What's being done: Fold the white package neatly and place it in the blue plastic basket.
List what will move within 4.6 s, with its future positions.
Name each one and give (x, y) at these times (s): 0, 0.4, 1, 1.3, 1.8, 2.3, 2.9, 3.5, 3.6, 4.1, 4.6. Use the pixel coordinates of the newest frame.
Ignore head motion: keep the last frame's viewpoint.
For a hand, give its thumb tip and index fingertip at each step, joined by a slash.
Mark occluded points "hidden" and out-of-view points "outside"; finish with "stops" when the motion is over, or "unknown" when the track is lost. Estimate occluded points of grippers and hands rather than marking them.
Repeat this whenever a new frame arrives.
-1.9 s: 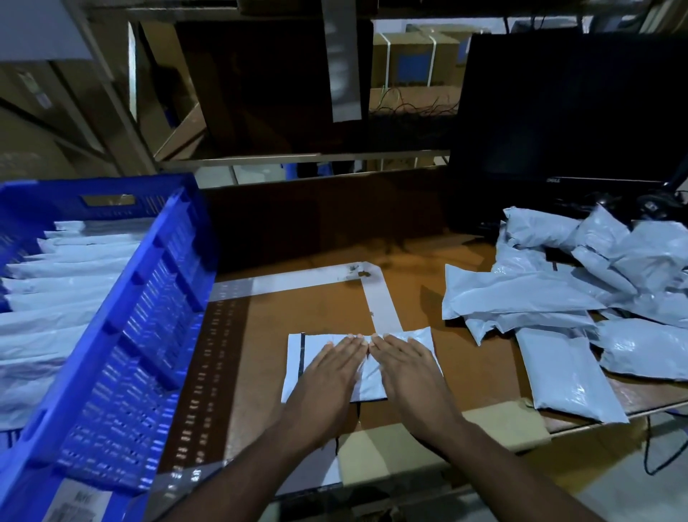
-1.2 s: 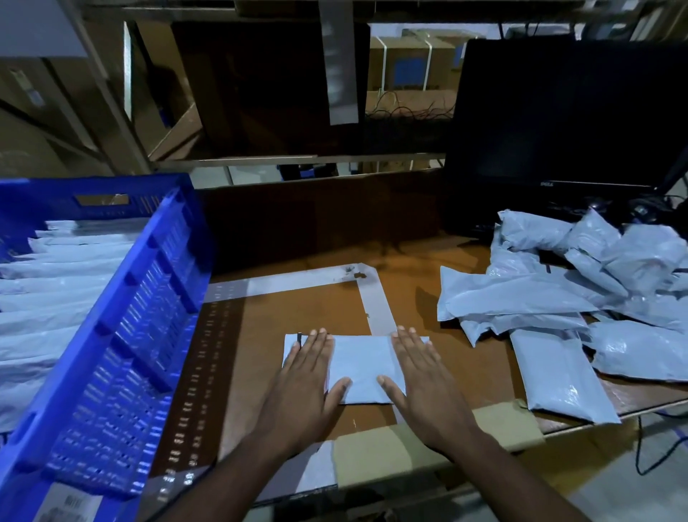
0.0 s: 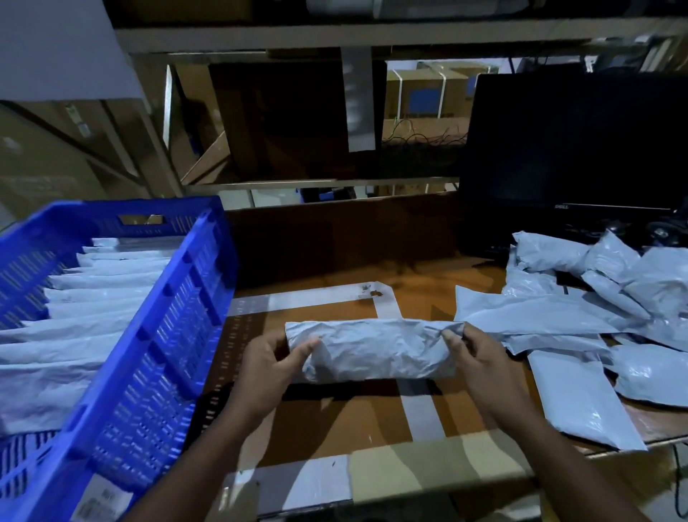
white plastic package: (373, 350) (343, 323) (117, 279) outside outside (37, 412) (28, 406) (25, 411) (14, 413) (42, 403) (42, 403)
left hand: (313, 340)/(317, 334) (257, 287)/(271, 305) outside outside outside (9, 409)/outside (17, 398)/(3, 359) (30, 406)/(5, 352) (33, 403)/(1, 348) (139, 293)/(112, 273) (401, 326)/(392, 299)
right hand: (448, 331)/(437, 339) (427, 289)/(404, 292) (251, 239)/(241, 236) (45, 259)/(42, 254) (103, 367)/(95, 368) (103, 405)/(109, 375) (118, 346)/(114, 355) (100, 385)/(120, 344) (102, 373)/(112, 343) (183, 299)/(190, 297) (452, 332)/(458, 336)

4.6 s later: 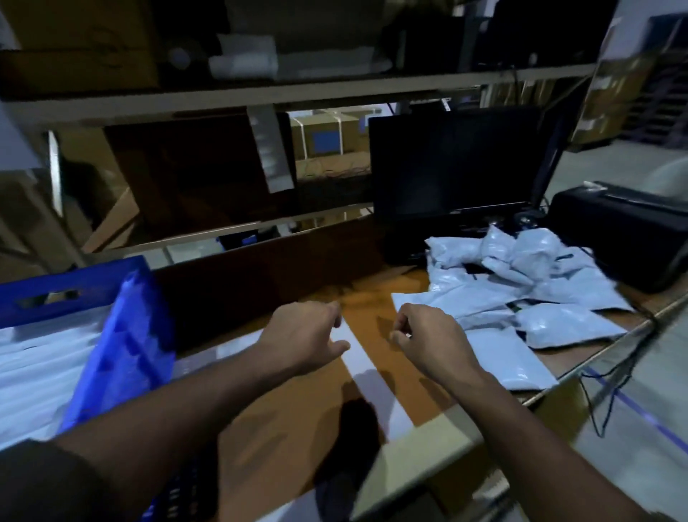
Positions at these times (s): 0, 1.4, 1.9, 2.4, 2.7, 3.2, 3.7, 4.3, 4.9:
white plastic package: (457, 300) (328, 421) (329, 416) (329, 416) (330, 420) (329, 419) stops
left hand: (354, 337)/(341, 315) (287, 424)/(273, 425) (321, 423)/(305, 392) (319, 419)/(304, 381) (326, 449)/(320, 416) (322, 444)/(321, 411) (317, 452)/(322, 442) (317, 420)/(313, 400) (310, 426)/(287, 391)
right hand: (397, 331)/(403, 333) (355, 400)/(345, 394) (351, 415)/(349, 391) (346, 408)/(341, 379) (345, 414)/(340, 417) (354, 427)/(336, 407) (360, 437)/(351, 428) (340, 419)/(332, 398) (350, 419)/(348, 378)

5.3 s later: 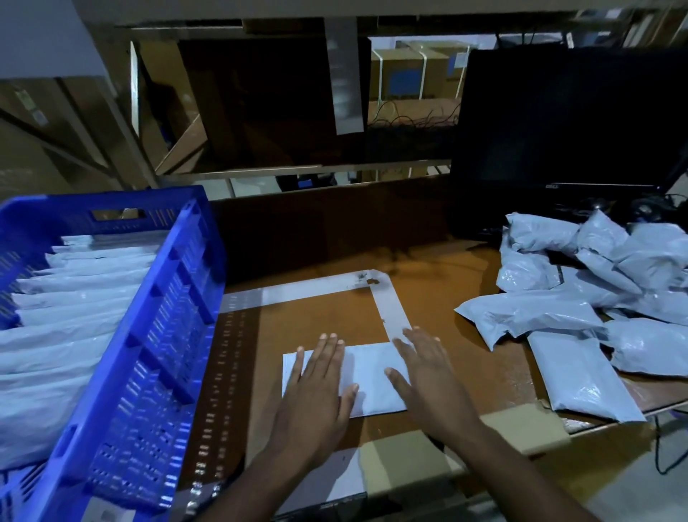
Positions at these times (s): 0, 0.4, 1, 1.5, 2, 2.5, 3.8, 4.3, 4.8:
white plastic package: (363, 380) (361, 379) (364, 378) (367, 385) (371, 363) (364, 375) stops
left hand: (357, 380)/(343, 336) (359, 392)/(334, 345) (355, 395)/(321, 342) (353, 410)/(328, 353) (320, 379)/(327, 370) (338, 360)/(316, 320) (364, 391)/(331, 338) (352, 407)/(334, 355) (356, 424)/(340, 400)
right hand: (384, 363)/(391, 333) (385, 388)/(393, 340) (397, 383)/(413, 338) (420, 420)/(418, 391) (433, 355)/(426, 352) (408, 347)/(407, 330) (386, 382)/(402, 333) (405, 400)/(413, 359) (433, 394)/(424, 383)

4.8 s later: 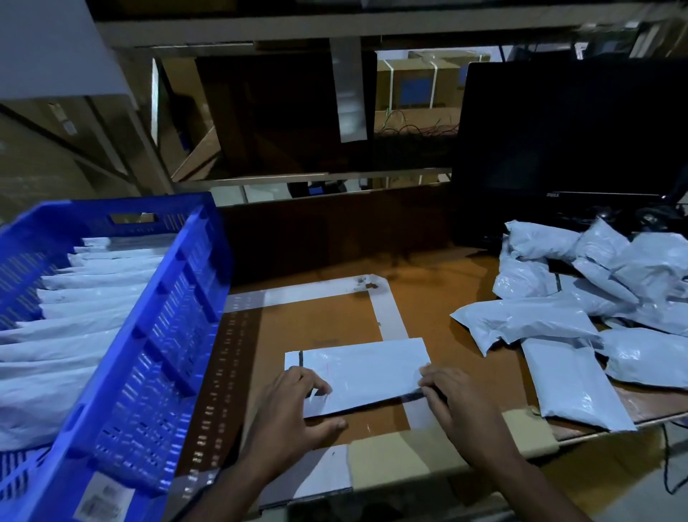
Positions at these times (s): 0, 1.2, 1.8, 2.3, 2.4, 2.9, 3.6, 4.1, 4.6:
white plastic package: (360, 376) outside (24, 415) (28, 425) (31, 423) (32, 429) hidden hidden hidden
white plastic package: (526, 321) (526, 321) (526, 321) (526, 321) (526, 321) (526, 321) (526, 321) (507, 316) (429, 327)
left hand: (345, 421)/(330, 397) outside outside outside outside outside (353, 308)/(343, 294) (467, 337)/(454, 332) (423, 336)/(412, 303)
right hand: (423, 395)/(414, 384) (38, 299)/(36, 286) (98, 374)/(92, 363) (104, 355)/(88, 367) (104, 351)/(92, 364) (89, 348)/(83, 351) (398, 334)/(406, 356) (529, 342)/(513, 313) (439, 333)/(437, 313)

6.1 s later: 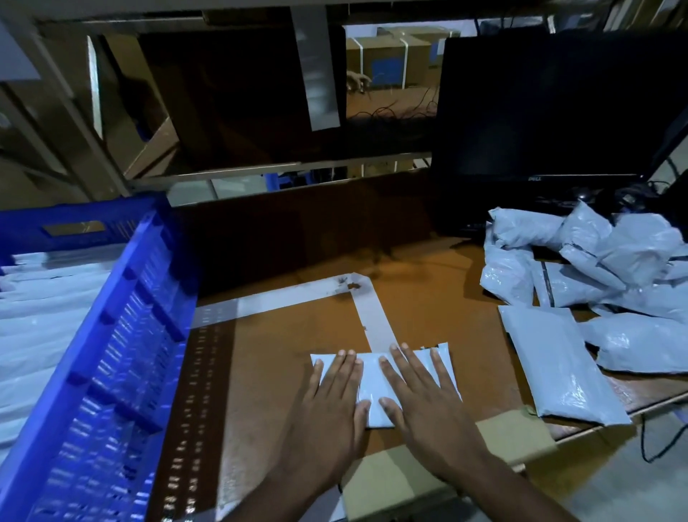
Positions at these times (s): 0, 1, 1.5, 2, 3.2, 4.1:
white plastic package: (382, 385) (382, 381) (383, 381) (383, 376) stops
left hand: (364, 395)/(356, 367) (374, 412)/(370, 376) (374, 404)/(369, 368) (373, 417)/(375, 396) (363, 399)/(355, 372) (364, 400)/(348, 353)
right hand: (384, 397)/(386, 361) (393, 404)/(387, 372) (394, 397)/(388, 375) (401, 411)/(393, 391) (388, 403)/(389, 360) (423, 398)/(426, 374)

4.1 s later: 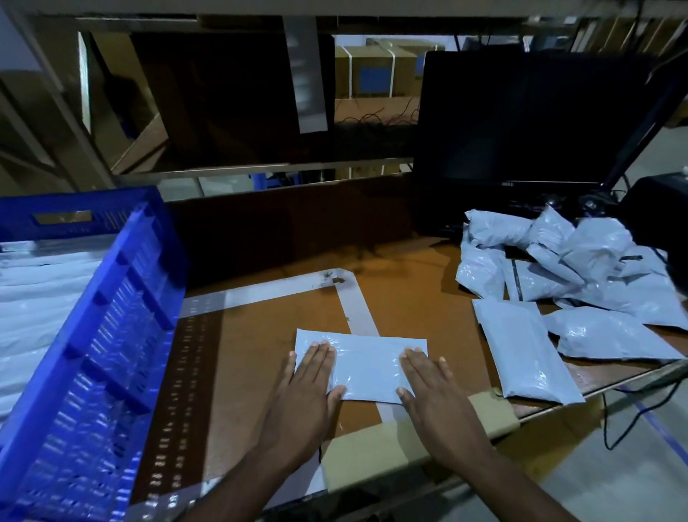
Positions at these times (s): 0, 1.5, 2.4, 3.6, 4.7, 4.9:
left hand: (345, 382)/(332, 341) (343, 400)/(341, 361) (342, 364)/(332, 327) (349, 382)/(334, 339) (346, 359)/(338, 326) (340, 364)/(329, 325)
right hand: (400, 381)/(404, 362) (366, 386)/(359, 365) (360, 366)/(367, 344) (366, 378)/(374, 342) (350, 363)/(356, 343) (352, 368)/(363, 334)

